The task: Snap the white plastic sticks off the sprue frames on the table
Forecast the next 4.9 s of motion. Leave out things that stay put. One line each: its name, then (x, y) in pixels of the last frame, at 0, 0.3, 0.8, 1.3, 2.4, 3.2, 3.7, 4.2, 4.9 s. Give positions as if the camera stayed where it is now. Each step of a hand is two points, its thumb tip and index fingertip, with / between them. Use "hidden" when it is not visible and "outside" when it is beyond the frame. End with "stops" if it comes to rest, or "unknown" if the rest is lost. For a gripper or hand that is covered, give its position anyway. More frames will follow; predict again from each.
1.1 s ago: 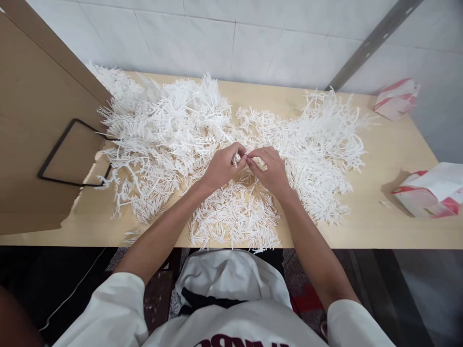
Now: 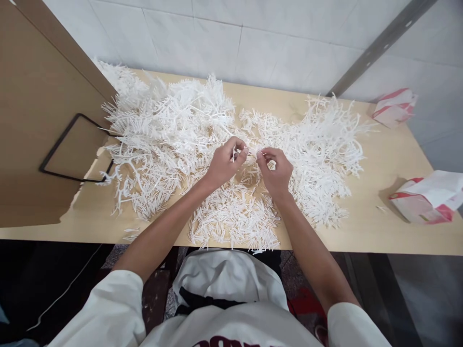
white plastic sprue frame with sticks: (236, 154) (238, 150) (239, 148) (240, 150) (247, 168) (240, 153) (246, 152) (245, 160) (242, 160)
left hand: (248, 150)/(244, 151) (248, 150)/(247, 146) (245, 144)/(248, 144) (248, 146)/(248, 147) (249, 167)/(246, 167) (250, 153)/(249, 147) (249, 152)/(245, 149) (256, 161)/(252, 167) (249, 159)/(246, 162)
right hand: (260, 155)/(261, 152) (268, 152)/(267, 145) (269, 152)/(268, 137) (256, 156)/(255, 147) (255, 158)/(260, 173) (268, 152)/(262, 144) (274, 149)/(259, 147) (260, 156)/(255, 156) (265, 152)/(258, 150)

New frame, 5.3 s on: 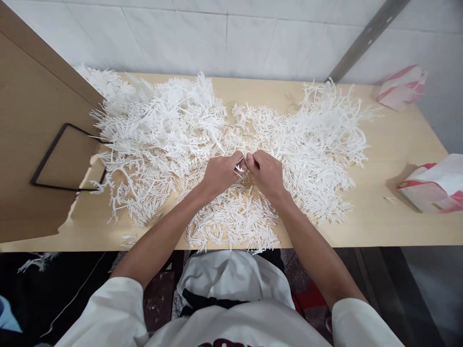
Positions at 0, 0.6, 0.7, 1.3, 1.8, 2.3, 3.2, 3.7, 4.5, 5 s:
white plastic sprue frame with sticks: (241, 166) (242, 170) (243, 169) (247, 174) (231, 153) (233, 155) (235, 159) (239, 160) (239, 159) (236, 158)
left hand: (243, 161)/(239, 165) (241, 162)/(239, 167) (241, 163)/(241, 163) (245, 164)/(243, 169) (242, 150)/(241, 155) (243, 155)/(243, 158) (246, 156)/(243, 157) (247, 160)/(244, 163) (247, 156)/(244, 162) (249, 155)/(242, 159)
right hand: (248, 154)/(253, 168) (252, 152)/(259, 169) (251, 151)/(256, 167) (251, 156)/(256, 168) (254, 150)/(248, 148) (246, 157)/(245, 164) (251, 152)/(248, 160) (248, 156)/(251, 166) (251, 157)/(254, 169) (245, 157)/(244, 162)

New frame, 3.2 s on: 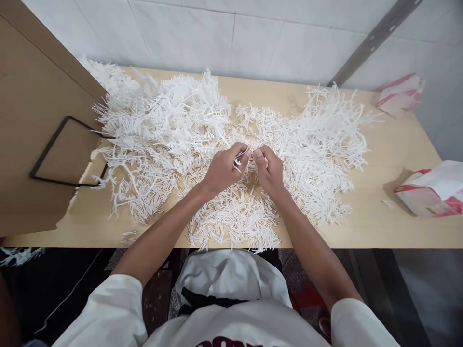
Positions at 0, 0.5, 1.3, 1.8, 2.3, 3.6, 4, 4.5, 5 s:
left hand: (251, 156)/(248, 156) (251, 160)/(248, 163) (252, 156)/(249, 162) (254, 156)/(246, 159) (250, 159)/(245, 162) (244, 162)/(245, 161) (240, 156)/(239, 153) (247, 146)/(240, 151) (250, 153)/(248, 155)
right hand: (256, 152)/(252, 160) (253, 156)/(254, 166) (255, 157)/(258, 169) (250, 157)/(248, 162) (250, 158)/(255, 167) (248, 163)/(255, 171) (248, 159)/(243, 165) (248, 156)/(244, 153) (247, 157)/(246, 163)

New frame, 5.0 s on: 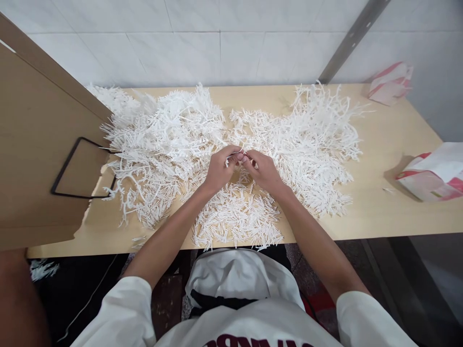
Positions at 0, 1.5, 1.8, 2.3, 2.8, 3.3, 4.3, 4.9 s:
white plastic sprue frame with sticks: (234, 157) (210, 147) (229, 155) (232, 152) (225, 148) (227, 149) (233, 154) (234, 154)
left hand: (244, 153)/(242, 156) (219, 139)/(219, 147) (245, 156)/(237, 140) (239, 151)/(239, 147) (234, 146)/(233, 140) (239, 153)/(238, 150) (249, 157)/(243, 160) (248, 159)/(247, 159)
right hand: (241, 158)/(242, 163) (233, 177)/(241, 186) (251, 150)/(247, 142) (244, 156)/(241, 151) (231, 188)/(226, 189) (249, 150)/(249, 153) (248, 152)/(251, 151) (246, 151)/(247, 148)

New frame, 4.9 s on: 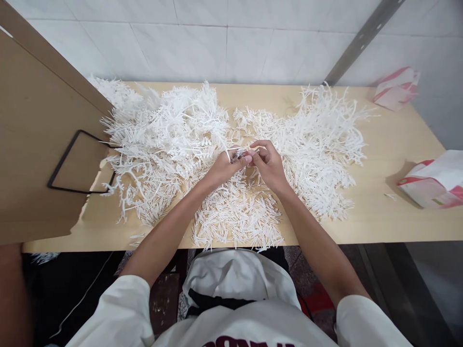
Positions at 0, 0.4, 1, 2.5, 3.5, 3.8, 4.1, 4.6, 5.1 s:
left hand: (252, 159)/(250, 159) (249, 163)/(247, 165) (252, 155)/(248, 158) (248, 155)/(243, 159) (246, 155)/(241, 158) (249, 155)/(243, 159) (248, 151)/(242, 154) (243, 154)/(238, 158) (240, 148)/(235, 150)
right hand: (251, 151)/(251, 148) (250, 155)/(251, 149) (248, 154)/(252, 160) (248, 156)/(247, 166) (243, 160)/(245, 164) (253, 158)/(253, 166) (256, 148)/(251, 149) (242, 161)/(243, 170) (246, 158)/(243, 157)

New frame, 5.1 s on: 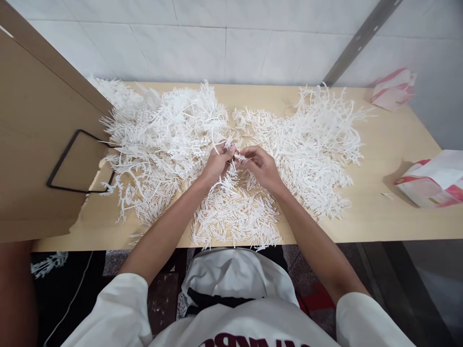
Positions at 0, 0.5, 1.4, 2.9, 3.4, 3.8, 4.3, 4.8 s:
left hand: (238, 147)/(233, 149) (244, 151)/(237, 155) (252, 161)/(239, 151) (247, 155)/(242, 157) (247, 156)/(242, 160) (246, 148)/(239, 152) (244, 152)/(241, 158) (247, 152)/(239, 158)
right hand: (244, 157)/(241, 156) (239, 162)/(241, 170) (247, 153)/(249, 152) (242, 158)/(243, 159) (245, 159)/(245, 165) (248, 152)/(246, 154) (242, 158)/(241, 160) (246, 162)/(244, 167)

